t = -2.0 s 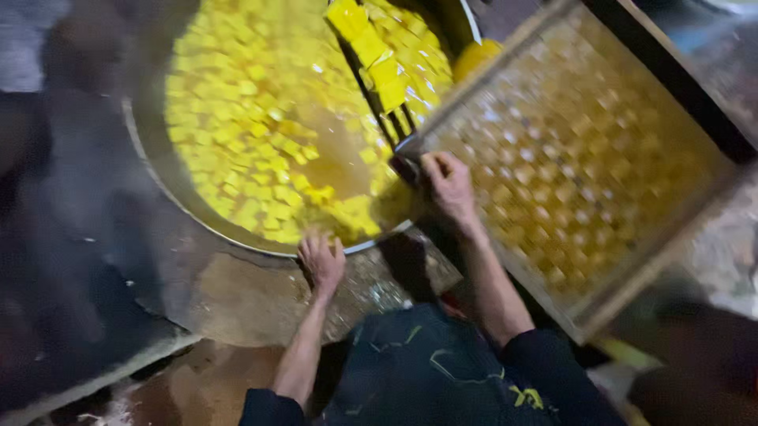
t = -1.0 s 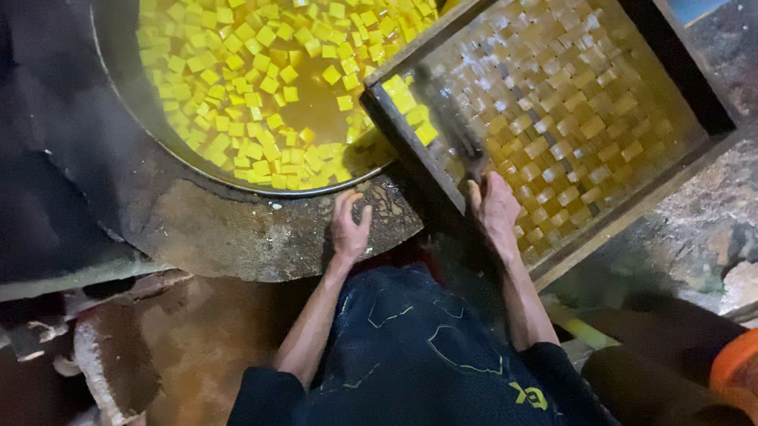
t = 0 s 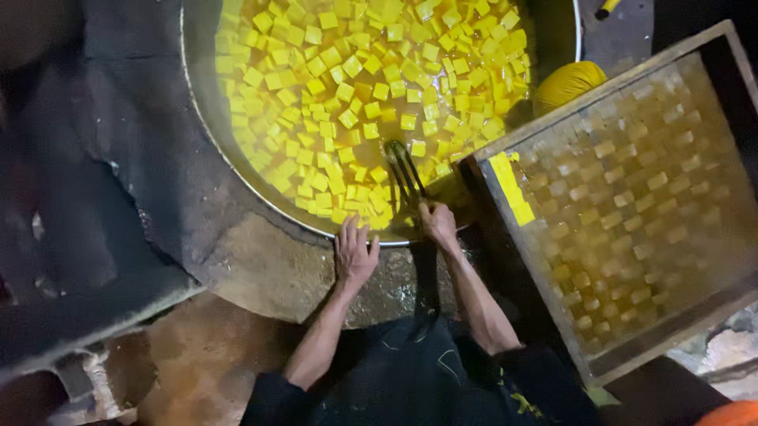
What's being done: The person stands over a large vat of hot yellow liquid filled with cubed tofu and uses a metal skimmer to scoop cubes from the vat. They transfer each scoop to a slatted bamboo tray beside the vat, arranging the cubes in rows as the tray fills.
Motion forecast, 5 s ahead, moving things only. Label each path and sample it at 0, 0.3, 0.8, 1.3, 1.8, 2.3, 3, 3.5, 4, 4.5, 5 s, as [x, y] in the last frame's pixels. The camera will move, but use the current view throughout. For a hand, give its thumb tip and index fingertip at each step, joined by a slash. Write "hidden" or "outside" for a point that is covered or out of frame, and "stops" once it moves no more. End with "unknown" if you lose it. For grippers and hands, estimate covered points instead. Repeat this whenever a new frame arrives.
black slotted metal skimmer: [407, 180] [384, 122] [401, 150] [378, 136] [361, 112] [521, 234] [543, 273] [560, 230] [394, 167] [369, 107] [388, 160]
scoop of yellow tofu cubes: hidden hidden [397, 140] [365, 119] [348, 87] [519, 207] [527, 261] [536, 250] stops
scoop of yellow tofu cubes: hidden hidden hidden hidden hidden hidden hidden hidden hidden [361, 70] [385, 155]
left hand: [377, 238]/[367, 222] [376, 240]/[366, 228] [375, 242]/[369, 231] [375, 241]/[368, 232] [373, 238]/[366, 229] [370, 244]/[364, 234] [417, 268]/[415, 261] [402, 245]/[396, 235] [395, 231]/[385, 219] [389, 246]/[385, 230] [393, 243]/[386, 232]
right hand: [415, 194]/[424, 203] [385, 142]/[391, 147] [418, 186]/[424, 193] [389, 153]/[401, 159] [381, 152]/[383, 158] [542, 297]/[549, 290] [559, 330]/[570, 333] [549, 308]/[559, 303] [404, 192]/[416, 200] [372, 137]/[378, 143] [403, 194]/[414, 195]

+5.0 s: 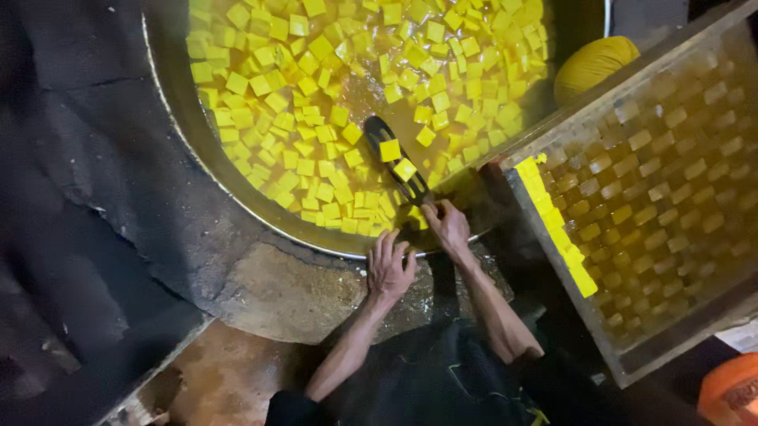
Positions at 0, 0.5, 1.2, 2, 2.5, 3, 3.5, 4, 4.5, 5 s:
black slotted metal skimmer: [400, 166] [384, 145] [411, 145] [401, 120] [408, 151] [386, 99] [566, 201] [631, 329] [740, 312] [383, 154]
scoop of yellow tofu cubes: [397, 160] [372, 138] [405, 128] [391, 100] [397, 131] [379, 80] [551, 170] [596, 315] [564, 275] [606, 308]
left hand: [413, 255]/[405, 244] [412, 253]/[403, 242] [410, 254]/[403, 244] [408, 254]/[402, 245] [407, 253]/[401, 244] [406, 247]/[399, 237] [402, 261]/[398, 251] [510, 284]/[511, 278] [610, 337]/[610, 329] [401, 231]/[384, 214]
right hand: [420, 202]/[431, 201] [403, 167]/[416, 162] [418, 172]/[428, 175] [408, 151]/[418, 156] [425, 186]/[438, 200] [403, 144]/[405, 146] [593, 281]/[592, 274] [643, 399]/[660, 400] [698, 373]/[697, 370] [422, 202]/[422, 206]

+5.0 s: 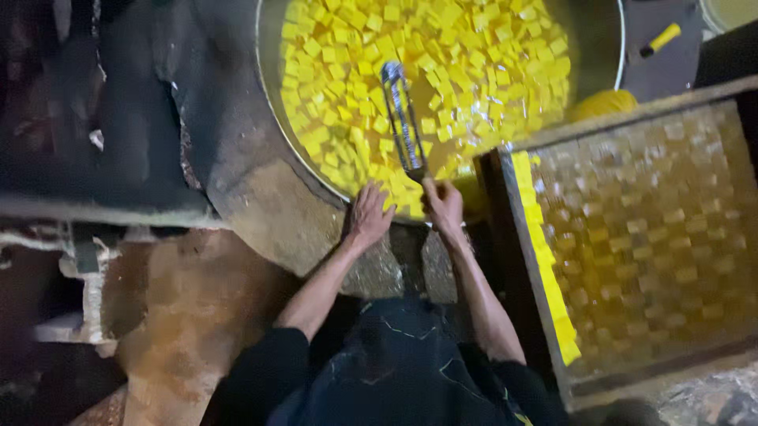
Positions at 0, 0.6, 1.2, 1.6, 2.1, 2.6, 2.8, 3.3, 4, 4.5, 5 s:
black slotted metal skimmer: [405, 128] [377, 79] [377, 59] [593, 162] outside outside [444, 421] [461, 244] [418, 138] [494, 211] [561, 278]
scoop of yellow tofu cubes: [564, 329] [564, 329] [564, 329] [564, 329] [564, 329] [529, 368] [543, 366] [567, 351] stops
yellow tofu scrap: hidden hidden [363, 10] [632, 82] hidden hidden hidden hidden hidden hidden hidden
scoop of yellow tofu cubes: hidden hidden hidden hidden hidden hidden hidden hidden [409, 114] [485, 175] [564, 249]
left hand: [399, 204]/[390, 186] [390, 215]/[383, 190] [392, 217]/[386, 199] [403, 228]/[401, 210] [510, 387]/[527, 387] outside outside [399, 216]/[392, 203] [400, 228]/[393, 215] [374, 235]/[372, 225] [474, 263]/[475, 251]
right hand: [424, 177]/[423, 185] [381, 93]/[393, 109] [393, 100]/[394, 112] [566, 244]/[566, 241] outside outside outside [485, 315]/[484, 309] [426, 160]/[431, 166] [500, 295]/[504, 285] [560, 333]/[558, 334]

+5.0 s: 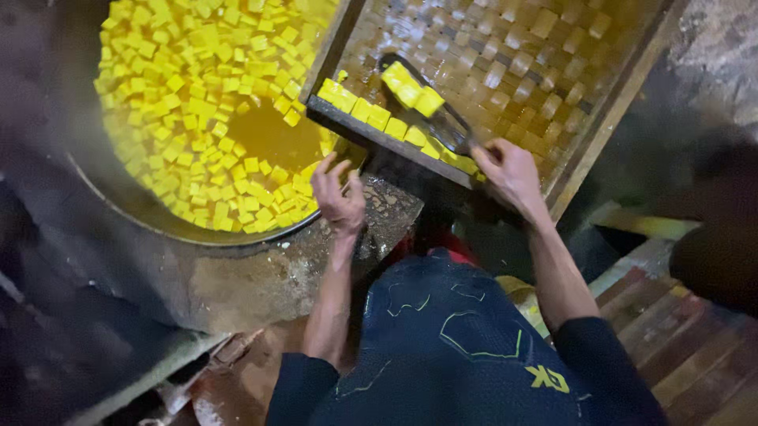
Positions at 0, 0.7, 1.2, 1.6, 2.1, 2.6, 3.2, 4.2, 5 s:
black slotted metal skimmer: [436, 112] [403, 63] [292, 145] [238, 129] [234, 132] [288, 134] [236, 114] [462, 114] [507, 110]
scoop of yellow tofu cubes: [411, 90] [346, 69] stops
scoop of yellow tofu cubes: hidden hidden hidden hidden [197, 113] [271, 124] [214, 103] [441, 95] [411, 107]
left hand: [353, 173]/[345, 164] [324, 201]/[316, 196] [308, 197]/[296, 192] [318, 202]/[307, 195] [321, 202]/[312, 197] [320, 204]/[312, 198] [313, 202]/[306, 197] [324, 197]/[317, 192] [402, 116]/[397, 105]
right hand: [475, 152]/[484, 153] [440, 126]/[451, 117] [316, 156]/[334, 149] [250, 141]/[266, 136] [267, 147]/[283, 152] [304, 145]/[321, 146] [250, 125]/[266, 122] [511, 161]/[522, 155] [537, 175]/[556, 169]

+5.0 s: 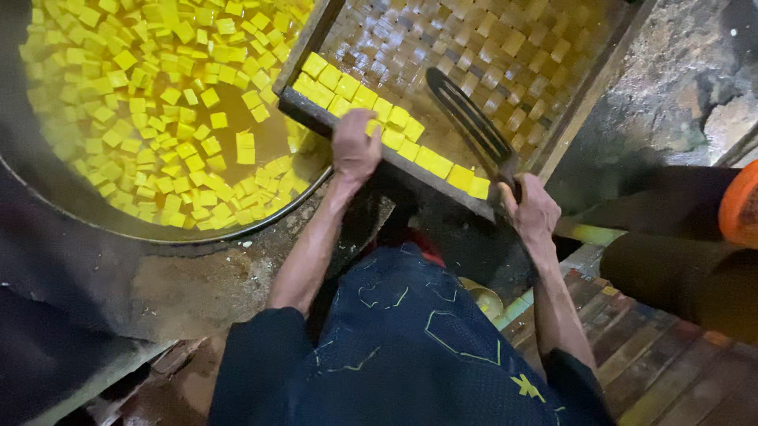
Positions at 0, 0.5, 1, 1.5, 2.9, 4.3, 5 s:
black slotted metal skimmer: [476, 124] [451, 101] [213, 140] [188, 133] hidden [557, 271] [560, 227]
scoop of yellow tofu cubes: [390, 114] [382, 103] [380, 99] [380, 99] [383, 156] [398, 126] [403, 128]
left hand: [379, 122]/[375, 111] [394, 135]/[386, 118] [266, 202]/[249, 196] [277, 207]/[264, 202] [395, 155]/[399, 133] [405, 132]/[421, 118] [421, 132]/[431, 125]
right hand: [500, 186]/[516, 181] [473, 167]/[487, 159] [245, 151]/[264, 162] [201, 142]/[220, 146] [474, 356]/[471, 361] [521, 321]/[514, 322] [528, 292]/[527, 291]

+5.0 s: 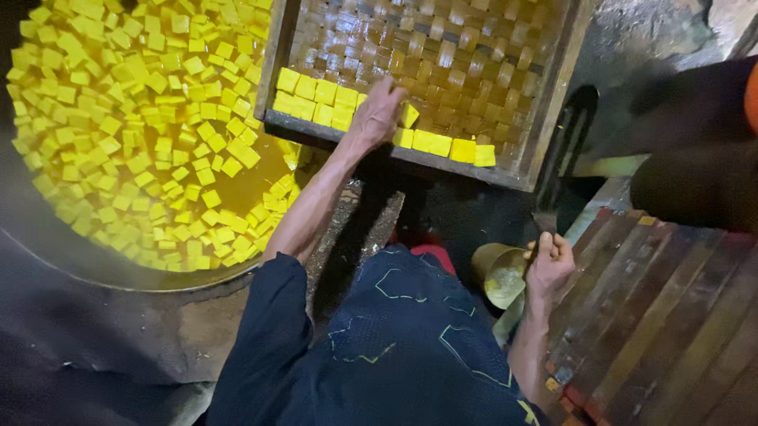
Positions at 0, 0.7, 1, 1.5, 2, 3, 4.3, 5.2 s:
black slotted metal skimmer: [564, 163] [467, 123] [398, 71] [281, 173] [242, 147] [181, 120] [521, 119] [506, 99]
scoop of yellow tofu cubes: [377, 106] [382, 107] [361, 92] stops
scoop of yellow tofu cubes: hidden hidden hidden hidden [224, 139] [135, 95] [428, 122] [434, 120]
left hand: [396, 106]/[404, 96] [370, 115]/[389, 92] [262, 180]/[247, 168] [284, 213]/[266, 210] [294, 219]/[279, 216] [282, 233]/[270, 234] [392, 118]/[404, 89] [410, 104]/[419, 81]
right hand: [547, 237]/[546, 236] [505, 179]/[518, 167] [445, 140]/[458, 129] [313, 174]/[331, 165] [255, 161]/[273, 153] [235, 151]/[246, 146] [582, 152]/[599, 146] [549, 141]/[568, 134]

